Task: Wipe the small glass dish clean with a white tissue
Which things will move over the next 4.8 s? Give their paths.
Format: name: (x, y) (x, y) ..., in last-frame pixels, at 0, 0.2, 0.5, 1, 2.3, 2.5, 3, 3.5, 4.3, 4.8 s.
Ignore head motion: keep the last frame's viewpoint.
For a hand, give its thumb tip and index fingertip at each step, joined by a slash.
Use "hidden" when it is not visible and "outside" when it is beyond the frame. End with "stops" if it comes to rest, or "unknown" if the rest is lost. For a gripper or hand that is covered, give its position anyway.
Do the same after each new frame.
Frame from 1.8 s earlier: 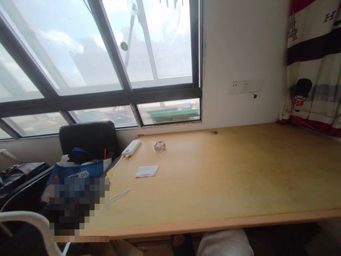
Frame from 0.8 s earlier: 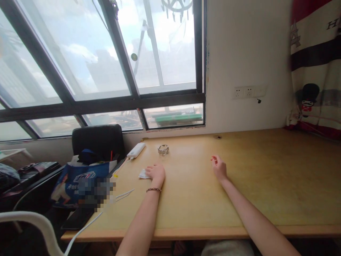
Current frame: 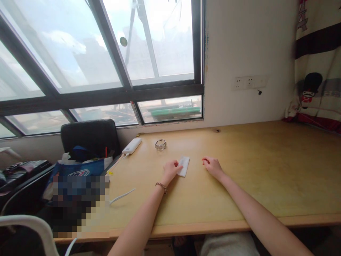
white tissue: (183, 166) (184, 162) (198, 160) (197, 162) (197, 163) (200, 162) (202, 166) (203, 162) (206, 162) (203, 158)
small glass dish: (160, 145) (160, 145) (160, 145) (160, 145) (160, 145) (160, 145) (160, 144) (183, 146) (196, 155) (193, 155)
left hand: (182, 165)/(178, 167) (184, 161)/(184, 163) (198, 171)/(202, 166) (193, 164)/(196, 163) (189, 162)/(190, 162) (186, 162)/(186, 164) (165, 149)/(162, 145) (185, 156)/(184, 153) (200, 161)/(196, 159) (198, 161)/(192, 158)
right hand: (205, 161)/(202, 162) (200, 162)/(197, 163) (199, 160)/(196, 160) (201, 158)/(198, 158) (201, 160)/(198, 158) (204, 158)/(203, 156) (203, 160)/(202, 160) (205, 156)/(204, 157) (209, 152)/(204, 154) (204, 157)/(204, 153)

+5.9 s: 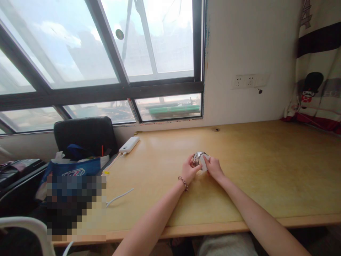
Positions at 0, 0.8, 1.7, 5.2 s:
left hand: (202, 165)/(198, 155) (196, 157)/(202, 156) (194, 157)/(200, 158) (197, 159)/(201, 164)

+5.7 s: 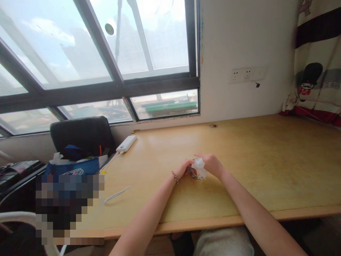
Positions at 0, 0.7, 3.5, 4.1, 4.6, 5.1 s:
white tissue: (200, 168) (204, 158) (198, 155) (200, 154) (190, 156) (187, 163)
small glass dish: (195, 170) (198, 158) (192, 153) (196, 152) (193, 157) (193, 157)
left hand: (193, 161)/(196, 171) (195, 166)/(200, 155) (188, 156)/(192, 156) (191, 155)/(196, 154) (186, 153)/(192, 158) (191, 160)/(186, 153)
right hand: (200, 162)/(195, 156) (203, 148)/(197, 154) (194, 157)/(193, 154) (195, 159)/(201, 146) (201, 150)/(195, 150) (201, 151)/(200, 149)

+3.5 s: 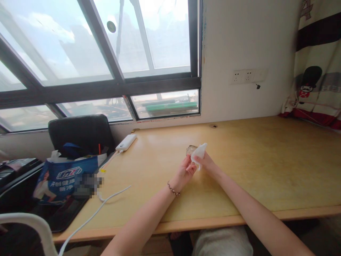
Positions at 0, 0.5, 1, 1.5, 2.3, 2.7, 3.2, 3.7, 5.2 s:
white tissue: (199, 154) (201, 154) (190, 156) (187, 163) (190, 161) (190, 157) (197, 155) (200, 157) (186, 159)
small glass dish: (192, 153) (197, 151) (194, 156) (193, 156) (194, 155) (194, 161) (198, 164) (202, 153) (195, 154)
left hand: (189, 155)/(192, 156) (191, 154)/(197, 154) (187, 153)/(192, 158) (192, 159)/(187, 152) (190, 155)/(194, 152) (187, 152)/(195, 153) (196, 165)/(201, 154) (197, 164)/(202, 154) (181, 151)/(190, 150)
right hand: (195, 157)/(194, 154) (196, 158)/(201, 146) (201, 150)/(196, 150) (202, 151)/(200, 149) (203, 150)/(200, 148) (199, 153)/(196, 150) (200, 154)/(199, 156) (208, 149)/(207, 148) (192, 163)/(199, 146)

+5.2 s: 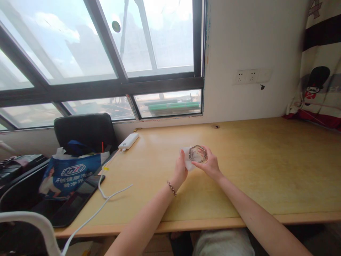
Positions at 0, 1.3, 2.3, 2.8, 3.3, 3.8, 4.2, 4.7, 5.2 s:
white tissue: (188, 159) (195, 153) (193, 152) (189, 148) (186, 148) (186, 158) (192, 157) (191, 162) (191, 159)
left hand: (183, 150)/(192, 150) (199, 165)/(201, 156) (198, 161)/(201, 161) (194, 159)/(198, 154) (191, 155)/(194, 147) (186, 151)/(193, 154) (193, 155)/(195, 161) (194, 158)/(196, 161) (189, 152)/(196, 154)

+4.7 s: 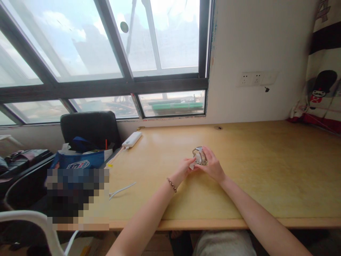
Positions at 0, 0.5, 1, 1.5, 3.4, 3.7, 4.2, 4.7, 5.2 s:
white tissue: (194, 162) (194, 159) (194, 161) (191, 159) (190, 153) (196, 155) (199, 155) (198, 157) (202, 158)
small glass dish: (200, 156) (201, 155) (201, 155) (196, 154) hidden (244, 138) stops
left hand: (197, 157)/(199, 161) (192, 151)/(199, 154) (196, 156)/(199, 157) (191, 154)/(194, 155) (183, 151)/(188, 151) (186, 152)/(192, 153) (192, 154)/(196, 157) (189, 157)/(191, 155) (191, 160)/(193, 160)
right hand: (197, 164)/(203, 147) (198, 161)/(203, 148) (198, 159)/(204, 152) (197, 163)/(196, 156) unknown

